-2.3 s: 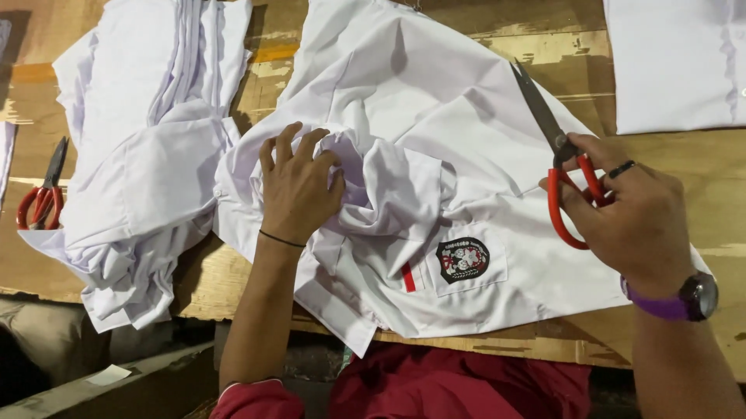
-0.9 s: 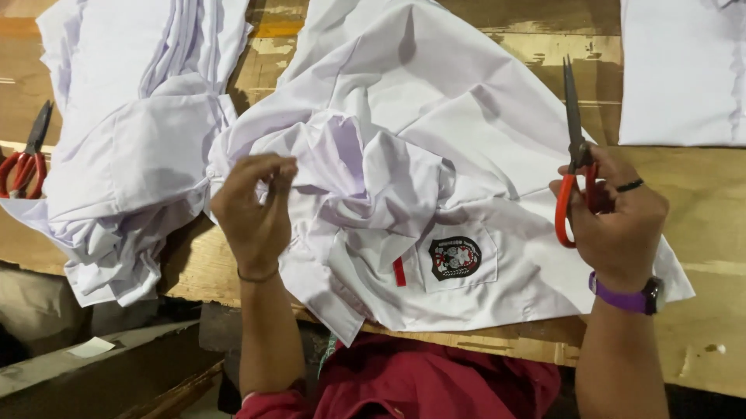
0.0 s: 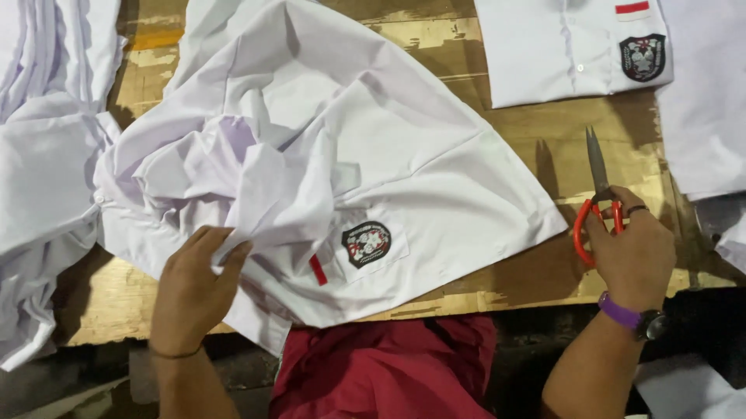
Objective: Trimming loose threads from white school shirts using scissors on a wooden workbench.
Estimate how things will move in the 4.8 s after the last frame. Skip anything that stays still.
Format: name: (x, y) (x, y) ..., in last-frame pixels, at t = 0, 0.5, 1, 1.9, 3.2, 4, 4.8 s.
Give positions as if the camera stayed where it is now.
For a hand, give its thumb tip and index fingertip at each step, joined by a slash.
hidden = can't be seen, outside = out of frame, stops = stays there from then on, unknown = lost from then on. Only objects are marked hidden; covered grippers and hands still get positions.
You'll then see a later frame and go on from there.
red-handled scissors: (601, 198) (583, 216) (586, 210) stops
white school shirt with badge: (312, 175) (292, 198) (289, 186) (339, 153) (341, 157) (335, 163) (343, 164)
left hand: (245, 247)/(245, 237) (226, 237)/(205, 203) (374, 139)/(356, 98) (444, 181)/(450, 158) (418, 326)/(431, 286) (481, 339)/(474, 254) (514, 398)/(541, 347)
right hand: (590, 215)/(607, 194) (576, 238)/(599, 250) (436, 233)/(442, 199) (430, 242)/(453, 198) (495, 225)/(491, 202) (532, 255)/(534, 218) (544, 252)/(543, 221)

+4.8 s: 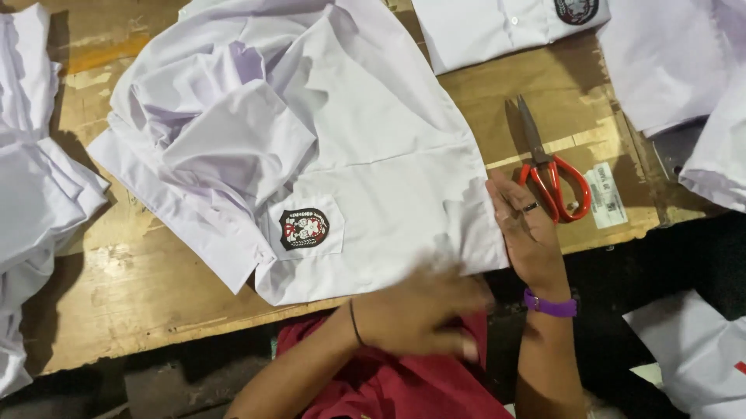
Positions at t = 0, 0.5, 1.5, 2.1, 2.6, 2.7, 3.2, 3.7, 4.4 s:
white school shirt with badge: (303, 151) (303, 151) (303, 151) (303, 151) (303, 151) (303, 151) (303, 151) (317, 160) (288, 175)
left hand: (479, 358)/(505, 305) (491, 299)/(512, 267) (478, 260)/(473, 206) (517, 414)/(527, 409) (502, 388)/(505, 394) (503, 395)/(503, 401) (467, 272)/(478, 248) (231, 224)/(164, 195) (163, 257)/(131, 230)
right hand: (499, 211)/(496, 180) (509, 206)/(502, 181) (532, 202)/(522, 181) (525, 198)/(508, 186) (515, 206)/(505, 193) (515, 207)/(505, 194) (548, 186)/(538, 179) (468, 232)/(473, 213) (523, 202)/(523, 186)

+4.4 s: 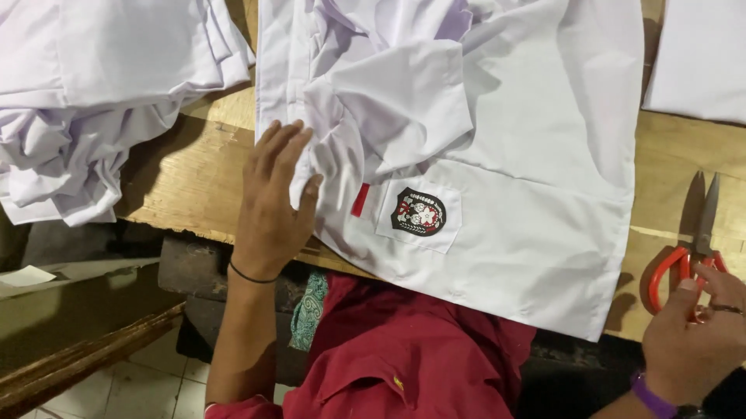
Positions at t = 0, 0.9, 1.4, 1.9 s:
red-handled scissors: (701, 251) (705, 254) (710, 256) (708, 274)
left hand: (319, 175)/(310, 135) (330, 211)/(343, 198) (344, 201)/(347, 199) (285, 248)/(278, 239)
right hand: (685, 282)/(695, 266) (712, 268)/(720, 280) (700, 272)/(722, 279) (698, 273)/(711, 286)

